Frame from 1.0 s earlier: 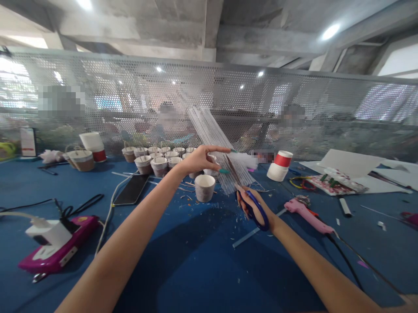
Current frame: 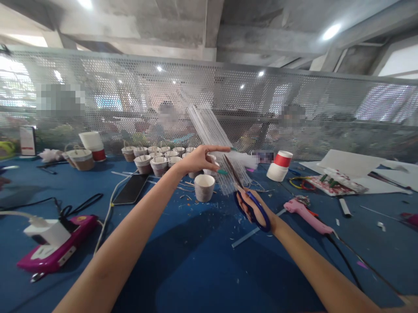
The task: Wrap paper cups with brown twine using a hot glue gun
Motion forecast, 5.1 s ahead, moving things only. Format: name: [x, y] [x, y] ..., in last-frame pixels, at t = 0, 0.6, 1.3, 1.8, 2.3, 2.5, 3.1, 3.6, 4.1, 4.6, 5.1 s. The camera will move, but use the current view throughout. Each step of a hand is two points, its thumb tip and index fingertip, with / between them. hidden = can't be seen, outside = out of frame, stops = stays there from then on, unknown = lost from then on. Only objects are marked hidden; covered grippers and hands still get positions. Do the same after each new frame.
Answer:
translucent striped ribbon sheet: [215, 143] [215, 142] [213, 142] [213, 142] [215, 146] [215, 145] [215, 145] [215, 149] [217, 151] [221, 157] [225, 161]

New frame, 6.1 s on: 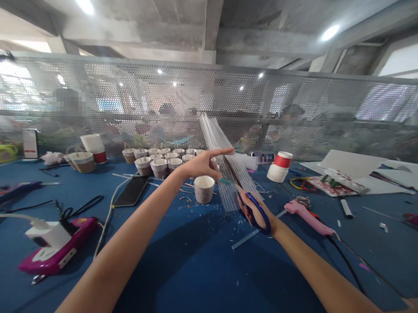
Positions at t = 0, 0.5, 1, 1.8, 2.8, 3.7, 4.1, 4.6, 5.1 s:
translucent striped ribbon sheet: [224, 162] [222, 162] [224, 166] [214, 155] [226, 169] [222, 168] stops
left hand: [221, 178]/[235, 149] [222, 163]/[227, 153] [223, 169]/[229, 153] [210, 168]/[223, 147] [218, 178]/[233, 148] [215, 173]/[231, 144] [216, 173]/[230, 144] [216, 174]/[231, 144] [220, 172]/[232, 146]
right hand: [239, 191]/[242, 206] [235, 193]/[243, 208] [236, 194]/[237, 203] [234, 190]/[233, 205] [241, 187]/[234, 199] [239, 189]/[239, 202] stops

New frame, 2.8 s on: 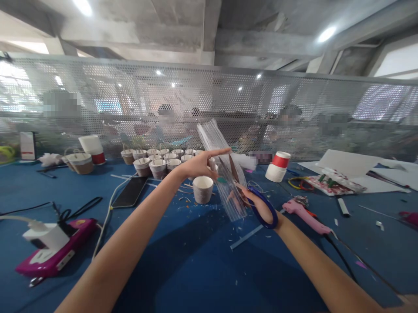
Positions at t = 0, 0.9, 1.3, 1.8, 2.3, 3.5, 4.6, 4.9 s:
left hand: [216, 178]/[231, 149] [214, 174]/[229, 144] [214, 173]/[228, 144] [214, 174]/[229, 144] [218, 172]/[230, 147] [223, 182]/[235, 147] stops

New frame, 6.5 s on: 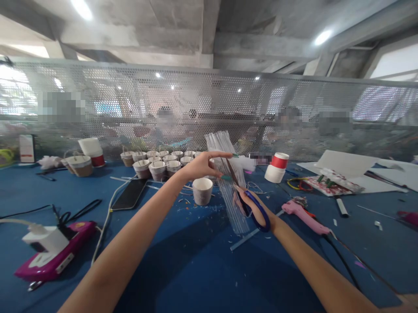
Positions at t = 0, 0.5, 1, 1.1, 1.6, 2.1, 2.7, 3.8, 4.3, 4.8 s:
translucent striped ribbon sheet: [229, 183] [228, 181] [229, 181] [229, 181] [229, 180] [229, 182] [231, 186] [234, 192] [234, 195] [234, 198]
left hand: [222, 177]/[232, 157] [222, 175]/[231, 154] [223, 176]/[232, 153] [223, 176]/[232, 153] [221, 176]/[232, 153] [222, 178]/[232, 147] [225, 182]/[232, 141] [227, 172]/[232, 154] [227, 175]/[234, 148] [227, 177]/[235, 148]

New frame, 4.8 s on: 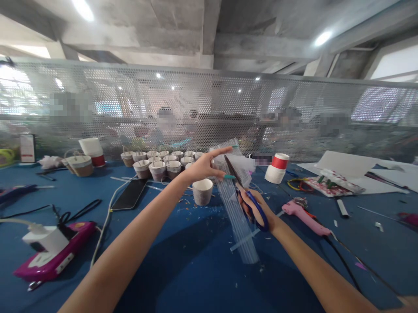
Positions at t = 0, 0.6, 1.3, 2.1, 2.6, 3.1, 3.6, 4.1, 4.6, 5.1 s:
blue-handled scissors: [245, 195] [247, 195] [243, 196] [242, 198] [242, 198] [242, 198] [242, 197] [242, 198] [243, 198] [254, 190]
translucent striped ribbon sheet: [234, 198] [236, 199] [234, 203] [238, 209] [235, 209] [235, 209] [236, 209] [235, 214] [235, 215] [234, 208]
left hand: [227, 177]/[235, 148] [227, 175]/[232, 144] [215, 174]/[226, 157] [217, 184]/[234, 156] [215, 184]/[233, 157] [215, 183]/[234, 156] [216, 185]/[235, 156] [218, 191]/[236, 162] [218, 191]/[236, 168] [214, 180]/[228, 152]
right hand: [238, 189]/[240, 203] [239, 190]/[242, 203] [235, 194]/[238, 209] [235, 196]/[236, 210] [235, 195]/[237, 209] [235, 195]/[238, 209] [236, 194]/[240, 209] [236, 195]/[237, 210] [239, 195]/[238, 209] [251, 185]/[243, 198]

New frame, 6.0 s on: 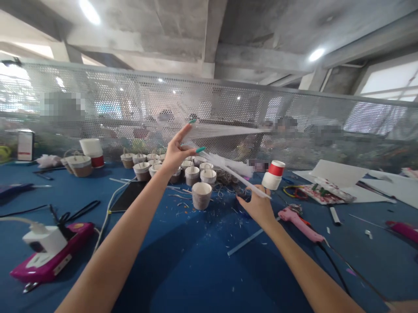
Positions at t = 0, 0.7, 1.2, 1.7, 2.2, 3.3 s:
translucent striped ribbon sheet: [219, 148] [226, 160] [226, 173] [221, 178] [214, 173] [226, 182]
left hand: [200, 151]/[190, 124] [202, 160]/[198, 135] [203, 170]/[205, 149] [186, 164]/[186, 164] [170, 180]/[173, 178] [214, 183]/[213, 186]
right hand: [237, 197]/[243, 187] [260, 170]/[246, 166] [248, 177]/[249, 172] [250, 177]/[251, 172] [258, 179]/[259, 170] [251, 179]/[243, 177]

